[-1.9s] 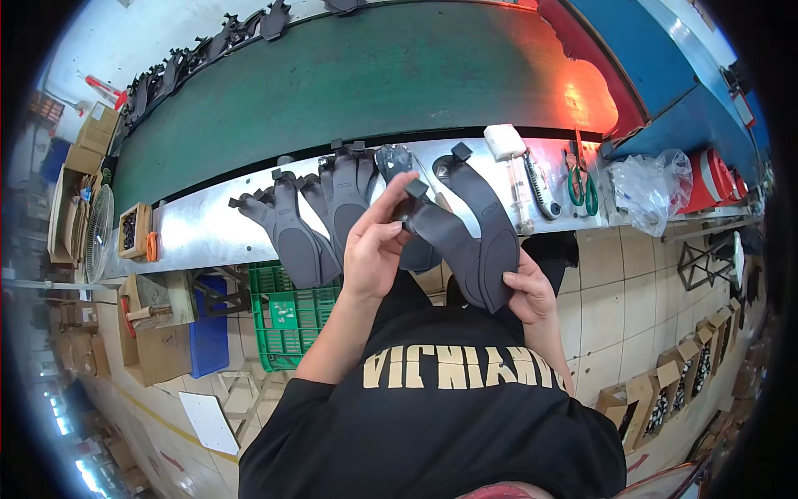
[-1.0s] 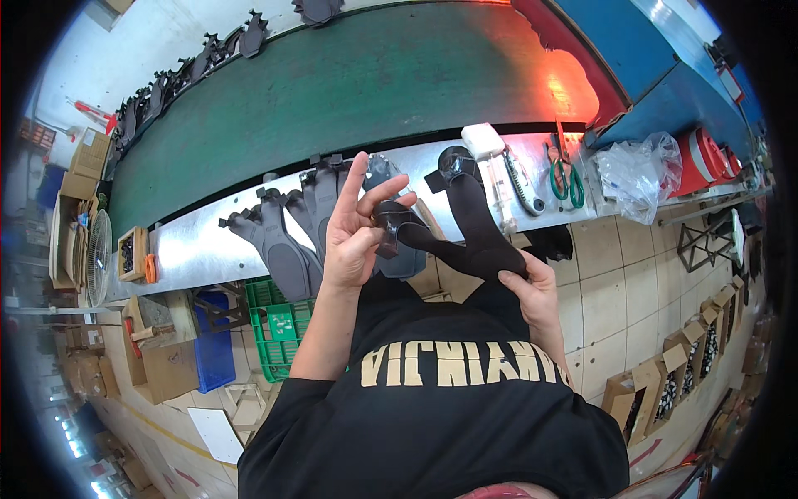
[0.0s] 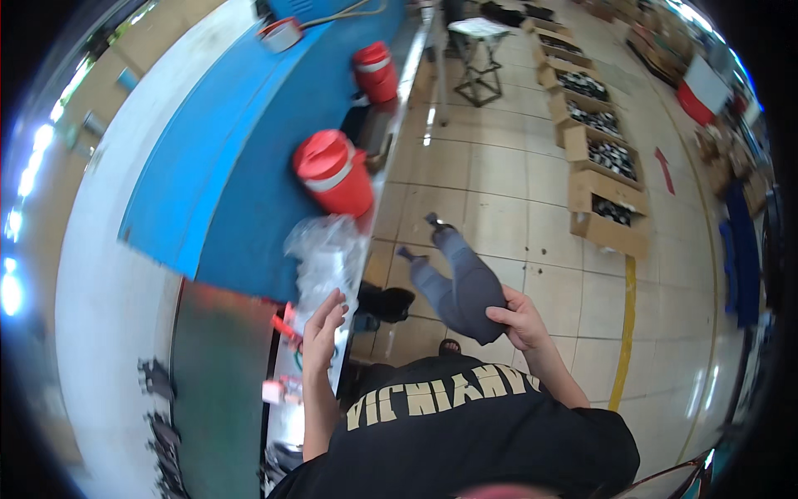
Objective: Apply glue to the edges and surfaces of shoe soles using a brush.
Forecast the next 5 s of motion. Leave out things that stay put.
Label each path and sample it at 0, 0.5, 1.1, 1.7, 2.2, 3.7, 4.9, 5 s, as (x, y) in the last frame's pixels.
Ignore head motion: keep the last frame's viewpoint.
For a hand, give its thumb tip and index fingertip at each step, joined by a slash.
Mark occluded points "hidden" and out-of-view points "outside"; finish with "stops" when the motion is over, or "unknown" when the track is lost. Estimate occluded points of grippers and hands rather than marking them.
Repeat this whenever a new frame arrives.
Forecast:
pair of dark heeled shoe soles: (459, 287) (529, 267) (519, 114) (527, 51) outside outside (379, 2) (381, 0)
left hand: (339, 309)/(337, 293) (449, 281)/(446, 261) (430, 178)/(420, 173) (463, 51)/(456, 49) outside outside outside outside
right hand: (488, 316)/(477, 293) (549, 285)/(546, 269) (540, 126)/(532, 121) (540, 58)/(536, 56) outside outside (386, 0)/(390, 1) outside

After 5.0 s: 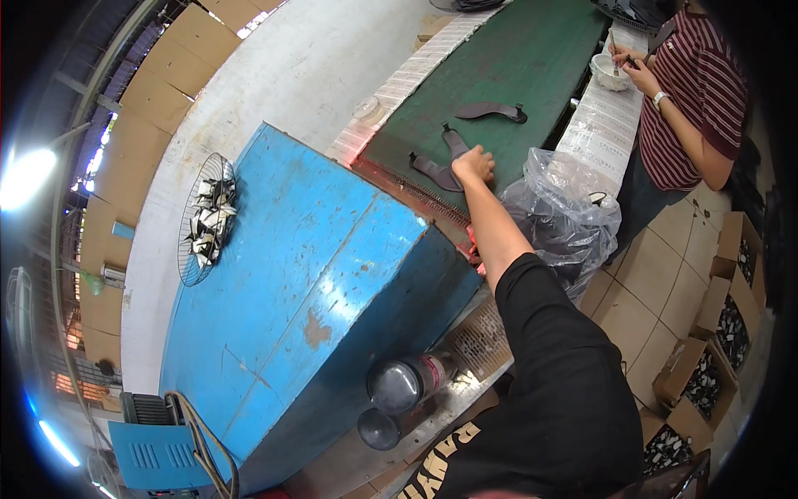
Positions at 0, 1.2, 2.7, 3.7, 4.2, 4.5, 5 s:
left hand: outside/(273, 494) outside outside outside outside outside outside
right hand: (464, 159)/(480, 151) outside outside outside outside outside outside

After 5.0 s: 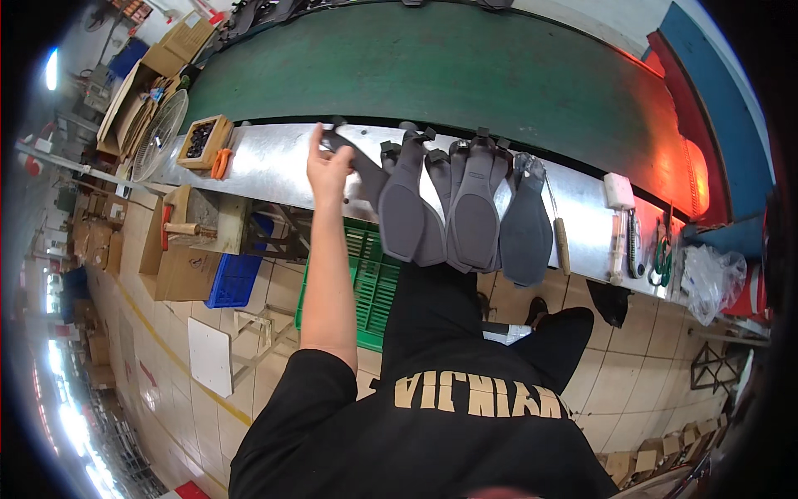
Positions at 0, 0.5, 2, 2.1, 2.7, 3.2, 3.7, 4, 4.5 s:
dark heeled shoe sole: (367, 175) (375, 257) (540, 329) (538, 335) (547, 335) (546, 335) (531, 312) (510, 296) (511, 289)
left hand: (347, 151)/(320, 128) (341, 204)/(335, 162) (568, 318)/(567, 270) (568, 326)/(565, 277) (574, 333)/(562, 279) (566, 329)/(566, 284) (555, 253)/(558, 264) (540, 246)/(550, 257) (537, 239)/(558, 251)
right hand: (562, 398)/(565, 390) (581, 348)/(577, 341) (581, 300)/(593, 279) (581, 303)/(589, 281) (582, 309)/(583, 282) (586, 310)/(586, 287) (570, 302)/(576, 269) (581, 300)/(579, 274) (603, 262)/(620, 243)

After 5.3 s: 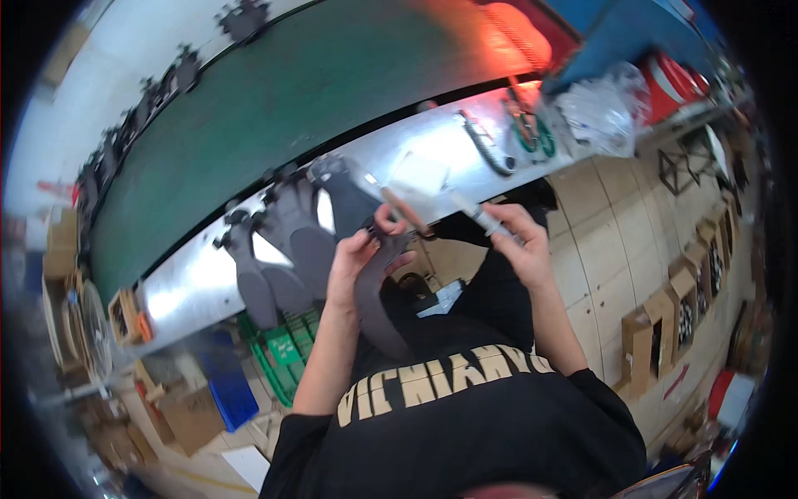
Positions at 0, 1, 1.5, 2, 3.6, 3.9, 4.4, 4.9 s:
dark heeled shoe sole: (370, 293) (344, 293) (360, 318) (354, 339) (361, 270) (350, 279) (343, 276) (343, 278)
clear plastic syringe: (484, 220) (449, 249) (481, 288) (499, 315) (496, 242) (488, 238) stops
white sponge block: (421, 175) (365, 206) (378, 210) (378, 228) (358, 183) (352, 193) stops
left hand: (352, 236)/(383, 226) (341, 223)/(370, 229) (367, 250)/(395, 257) (364, 276)/(380, 288) (359, 213)/(378, 203) (346, 224)/(368, 212) (330, 231)/(360, 213) (326, 229)/(359, 215)
right hand: (491, 237)/(481, 210) (477, 279)/(463, 246) (525, 312)/(491, 280) (545, 330)/(509, 325) (532, 262)/(504, 241) (524, 258)/(495, 239) stops

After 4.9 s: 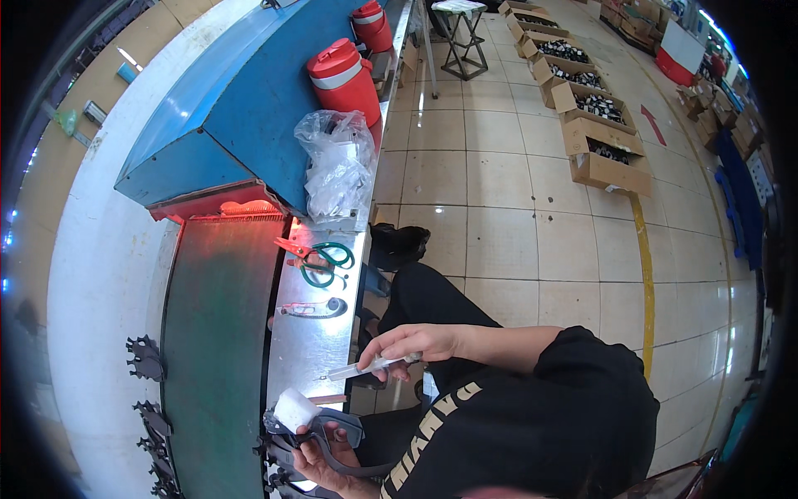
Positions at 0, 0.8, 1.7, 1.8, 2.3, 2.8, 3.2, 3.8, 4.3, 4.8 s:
dark heeled shoe sole: (330, 462) (334, 463) (333, 460) (340, 455) (354, 444) (351, 448) (351, 453) (360, 451) (361, 438) (368, 435)
clear plastic syringe: (364, 367) (368, 368) (357, 368) (355, 364) (303, 337) (301, 348) (307, 348) (311, 359) (351, 364) (361, 382)
white sponge block: (295, 409) (297, 410) (293, 408) (299, 399) (326, 377) (321, 384) (324, 385) stops
left hand: (293, 450)/(300, 425) (299, 448)/(310, 425) (296, 440)/(302, 420) (299, 436)/(305, 414) (318, 419)/(330, 397) (321, 425)/(325, 402) (343, 443)/(317, 404) (350, 439)/(336, 399) (321, 412)/(339, 392) (323, 412)/(339, 391)
right hand: (384, 356)/(361, 367) (386, 357)/(364, 369) (379, 363)/(355, 372) (370, 372)/(343, 370) (339, 367)/(305, 352) (336, 377)/(300, 361) (340, 378)/(306, 360) (345, 385)/(310, 372) (371, 345)/(354, 358) (365, 324)/(371, 375)

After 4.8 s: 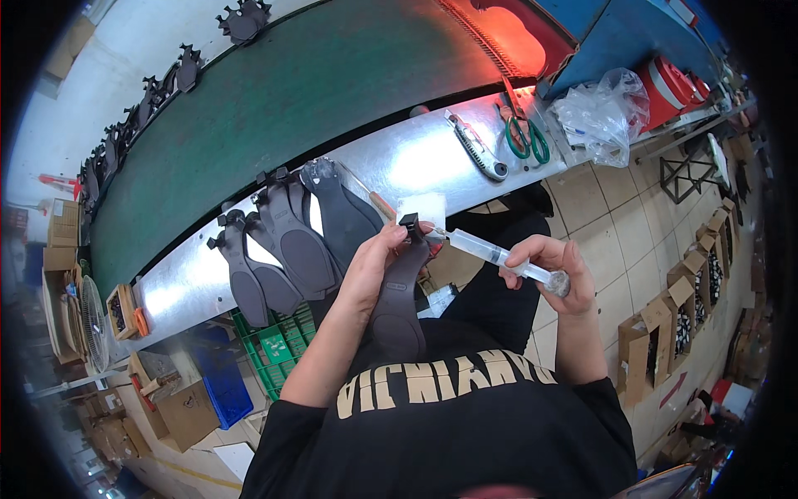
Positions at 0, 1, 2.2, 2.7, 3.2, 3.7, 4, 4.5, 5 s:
dark heeled shoe sole: (399, 289) (429, 297) (437, 304) (442, 303) (439, 305) (433, 304) (424, 302) (420, 303) (418, 304)
clear plastic syringe: (501, 258) (506, 254) (519, 254) stops
white sponge block: (423, 212) (439, 217) (439, 223) (433, 217) (440, 220) (443, 224) (449, 228) stops
left hand: (398, 226)/(425, 226) (434, 241)/(448, 235) (440, 249)/(448, 239) (444, 252)/(442, 233) (440, 254)/(452, 239) (437, 253)/(447, 245) (433, 251)/(452, 251) (429, 251)/(449, 246) (426, 252)/(445, 241)
right hand: (581, 237)/(513, 265) (579, 219)/(522, 262) (596, 204)/(538, 259) (602, 199)/(542, 257) (602, 199)/(545, 257) (603, 203)/(543, 262) stops

